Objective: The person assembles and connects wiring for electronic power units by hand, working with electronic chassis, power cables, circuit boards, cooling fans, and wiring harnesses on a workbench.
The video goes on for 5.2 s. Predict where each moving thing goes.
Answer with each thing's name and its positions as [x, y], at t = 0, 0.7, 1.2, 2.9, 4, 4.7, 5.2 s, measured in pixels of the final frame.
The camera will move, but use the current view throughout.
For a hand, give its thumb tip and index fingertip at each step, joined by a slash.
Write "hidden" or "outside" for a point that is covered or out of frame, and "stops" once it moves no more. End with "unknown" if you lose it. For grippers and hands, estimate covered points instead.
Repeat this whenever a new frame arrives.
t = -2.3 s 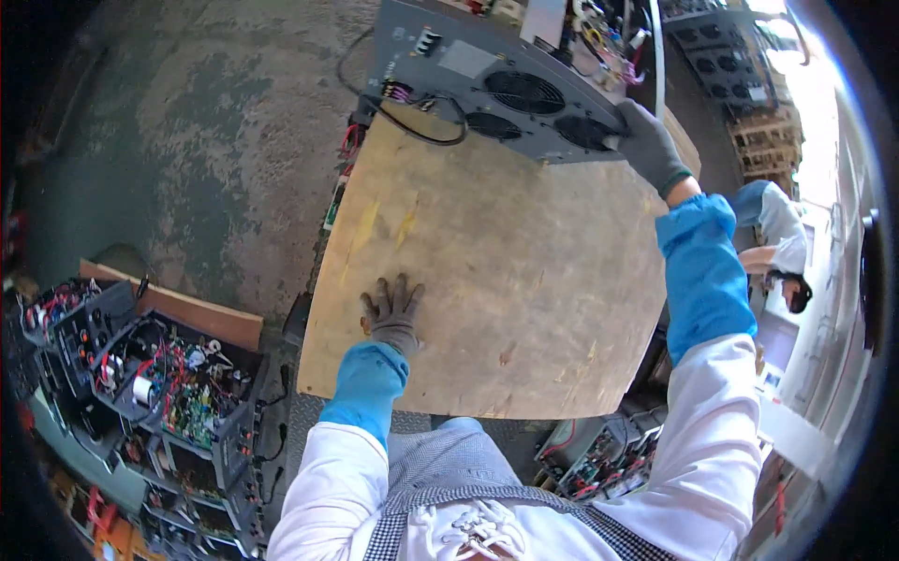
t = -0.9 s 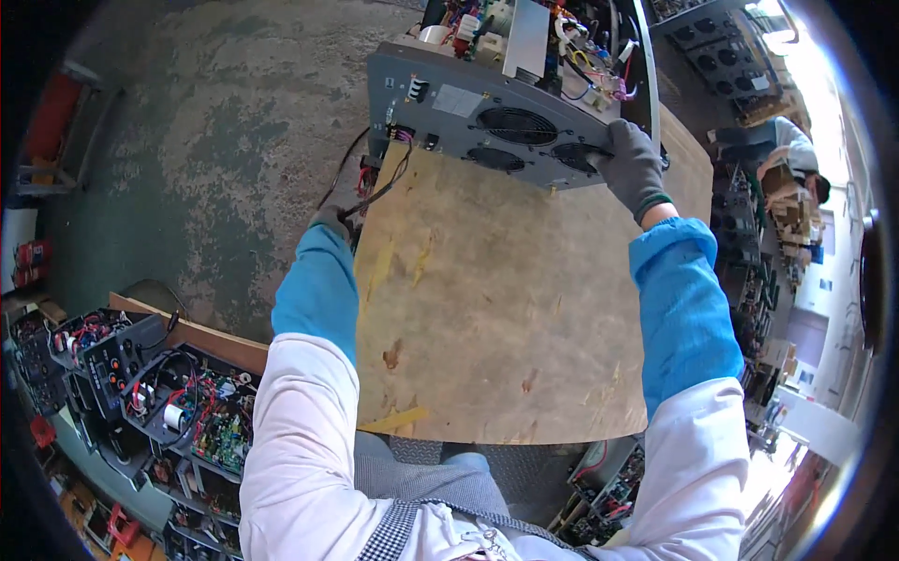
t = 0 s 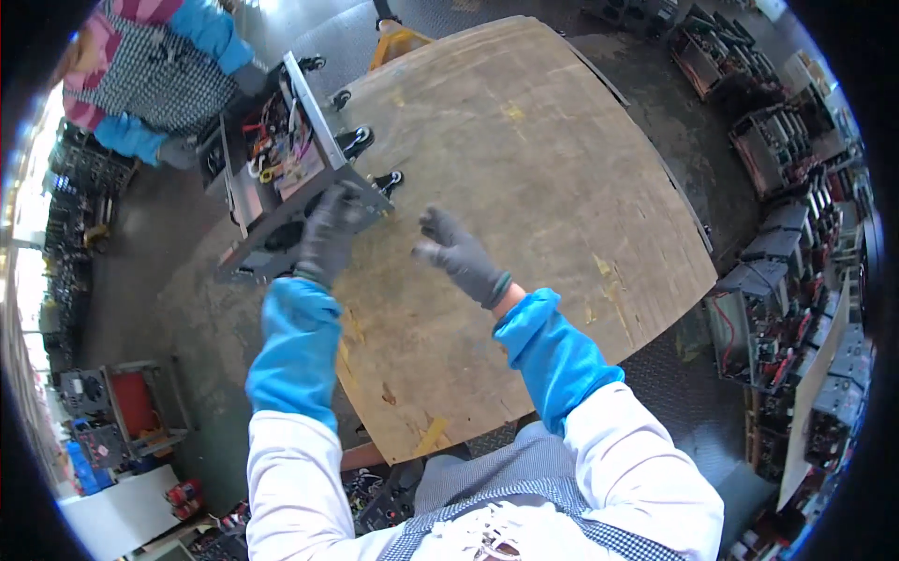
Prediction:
black power cable: hidden [506, 228] [460, 179] [556, 181] stops
left hand: [341, 219]/[344, 209] [445, 259]/[453, 248] [462, 197]/[456, 190] [656, 385]/[645, 380] [648, 383]/[640, 383] [677, 386]/[668, 385] [658, 386]/[648, 378]
right hand: [412, 250]/[412, 217] [539, 188]/[519, 190] [611, 196]/[604, 199] [707, 437]/[703, 439] [708, 440]/[704, 440] [706, 432]/[701, 433] [701, 428]/[696, 429]

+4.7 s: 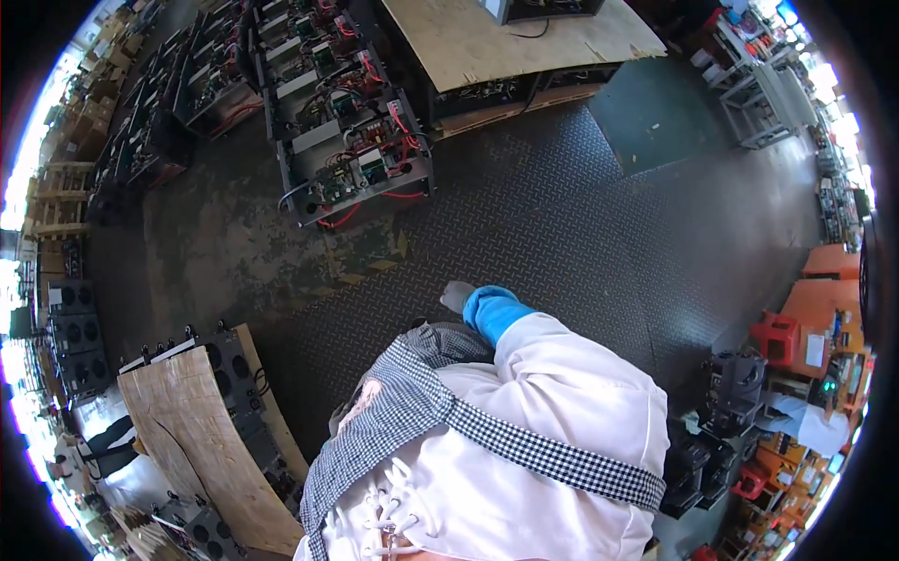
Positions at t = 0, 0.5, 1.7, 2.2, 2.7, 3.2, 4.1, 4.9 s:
left hand: [343, 399]/[347, 397] [360, 388]/[358, 389] [352, 327]/[353, 330] [399, 296]/[396, 302] [438, 293]/[435, 297] [437, 292]/[439, 300] [444, 312]/[445, 314] [455, 293]/[452, 302]
right hand: [442, 299]/[447, 298] [445, 290]/[451, 289] [421, 232]/[421, 232] [448, 182]/[448, 182] [464, 191]/[463, 189] [469, 194]/[467, 192] [472, 213]/[473, 208] [484, 199]/[482, 196]

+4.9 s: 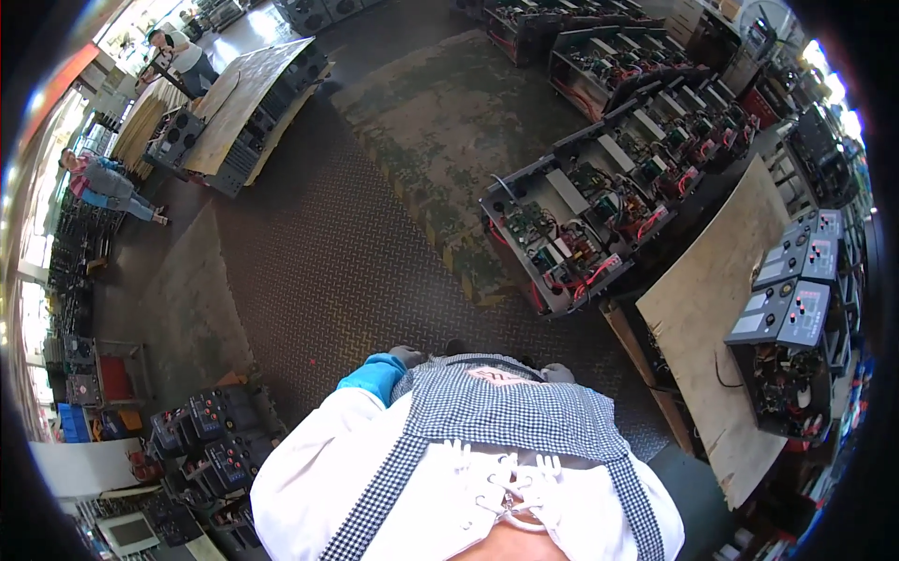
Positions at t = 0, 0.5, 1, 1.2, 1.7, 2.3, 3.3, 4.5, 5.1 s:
left hand: [422, 353]/[415, 352] [465, 376]/[458, 373] [471, 380]/[465, 375] [473, 380]/[466, 374] [473, 380]/[466, 374] [472, 381]/[462, 374] [469, 381]/[462, 375] [445, 360]/[441, 357] [462, 347]/[460, 345]
right hand: [541, 372]/[546, 370] [576, 385]/[579, 383] [576, 382]/[579, 380] [582, 386]/[585, 383] [577, 388]/[578, 386] [576, 388]/[578, 385] [576, 389]/[578, 387] [572, 370]/[575, 369] [587, 306]/[589, 295]

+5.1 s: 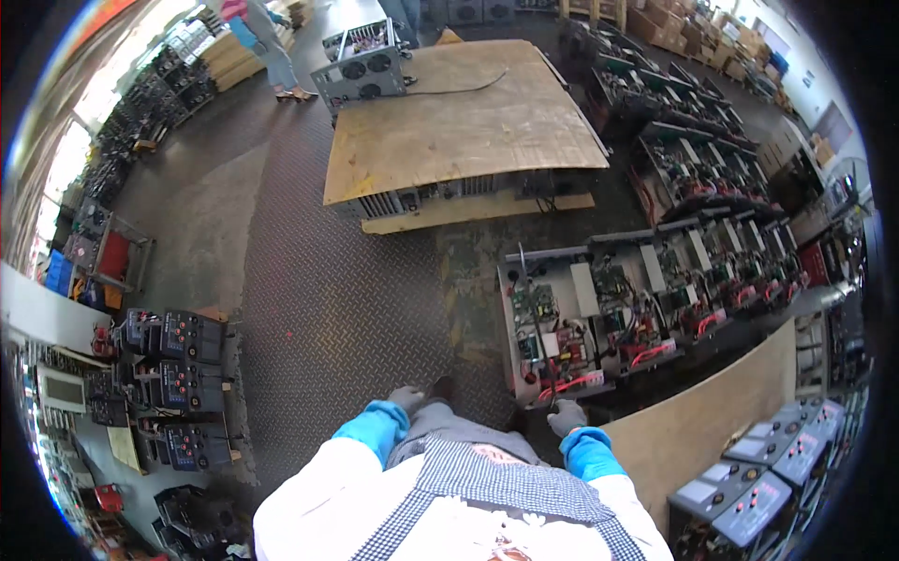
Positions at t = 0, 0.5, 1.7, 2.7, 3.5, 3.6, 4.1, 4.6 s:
left hand: [420, 397]/[421, 393] [448, 456]/[442, 453] [403, 341]/[400, 341] [400, 349]/[399, 347] [400, 361]/[397, 359] [400, 362]/[397, 361] [403, 362]/[400, 362] [398, 370]/[396, 369]
right hand: [551, 416]/[559, 407] [562, 410]/[560, 400] [504, 394]/[512, 393] [500, 399]/[504, 400] [509, 385]/[513, 384] [508, 388]/[512, 388] [511, 400]/[514, 401] [508, 400]/[514, 400]

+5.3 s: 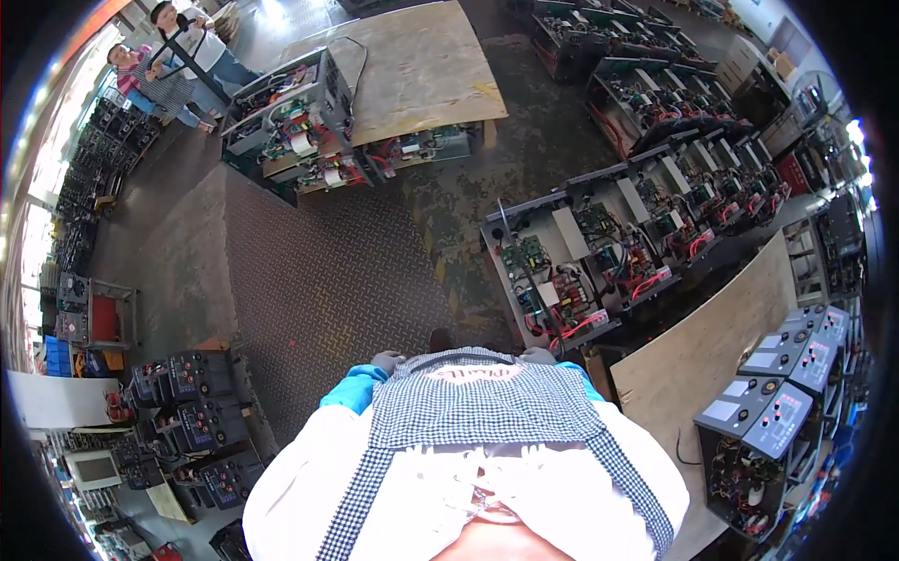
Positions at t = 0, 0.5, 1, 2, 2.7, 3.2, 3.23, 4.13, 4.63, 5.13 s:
left hand: [404, 357]/[401, 356] [404, 357]/[393, 353] [402, 358]/[395, 355] [402, 357]/[401, 357] [403, 357]/[400, 357] [404, 356]/[401, 356] [404, 356]/[401, 356] [389, 355]/[386, 355] [358, 322]/[359, 321] [343, 314]/[345, 317]
right hand: [518, 360]/[523, 356] [517, 361]/[521, 357] [513, 359]/[518, 356] [512, 356]/[518, 355] [512, 353]/[518, 352] [514, 350]/[518, 347] [514, 350]/[518, 347] [507, 352]/[507, 348] [432, 300]/[438, 297] [420, 270]/[430, 271]

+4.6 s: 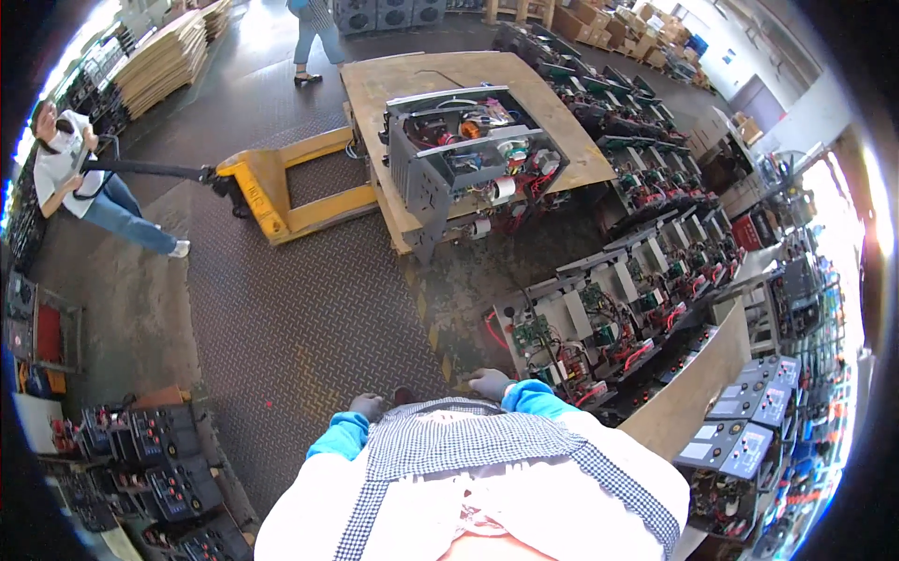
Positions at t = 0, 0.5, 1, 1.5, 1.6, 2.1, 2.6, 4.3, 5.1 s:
left hand: [379, 401]/[375, 399] [356, 390]/[354, 391] [301, 323]/[301, 326] [266, 252]/[268, 258] [259, 246]/[262, 251] [268, 199]/[268, 201] [258, 125]/[257, 129] [432, 0]/[433, 3] [490, 13]/[490, 16]
right hand: [471, 385]/[471, 380] [453, 352]/[458, 352] [394, 272]/[397, 274] [356, 227]/[364, 231] [342, 210]/[350, 215] [330, 151]/[336, 157] [326, 89]/[330, 94] [407, 42]/[409, 48] [495, 21]/[496, 27]

